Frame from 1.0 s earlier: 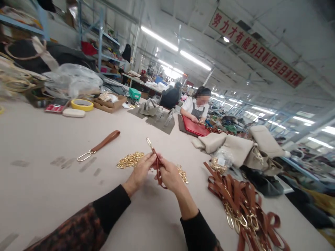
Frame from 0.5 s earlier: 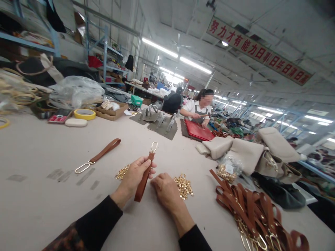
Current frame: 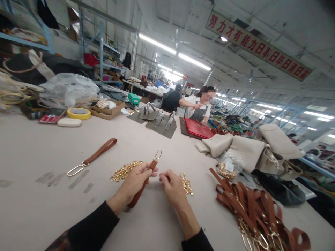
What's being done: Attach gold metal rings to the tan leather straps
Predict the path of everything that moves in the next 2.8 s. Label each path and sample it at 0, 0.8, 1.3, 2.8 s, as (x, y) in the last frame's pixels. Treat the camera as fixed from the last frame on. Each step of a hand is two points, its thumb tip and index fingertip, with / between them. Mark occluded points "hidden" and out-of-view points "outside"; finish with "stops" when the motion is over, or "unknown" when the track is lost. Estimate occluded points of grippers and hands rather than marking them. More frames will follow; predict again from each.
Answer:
tan leather strap with gold ring: (146, 176) (157, 176) (161, 178) (159, 184)
left hand: (154, 170)/(157, 165) (162, 180)/(168, 175) (162, 182)/(168, 175) (165, 185)/(166, 189)
right hand: (161, 176)/(159, 179) (161, 179)/(160, 179) (163, 178)/(166, 179) (171, 187)/(167, 191)

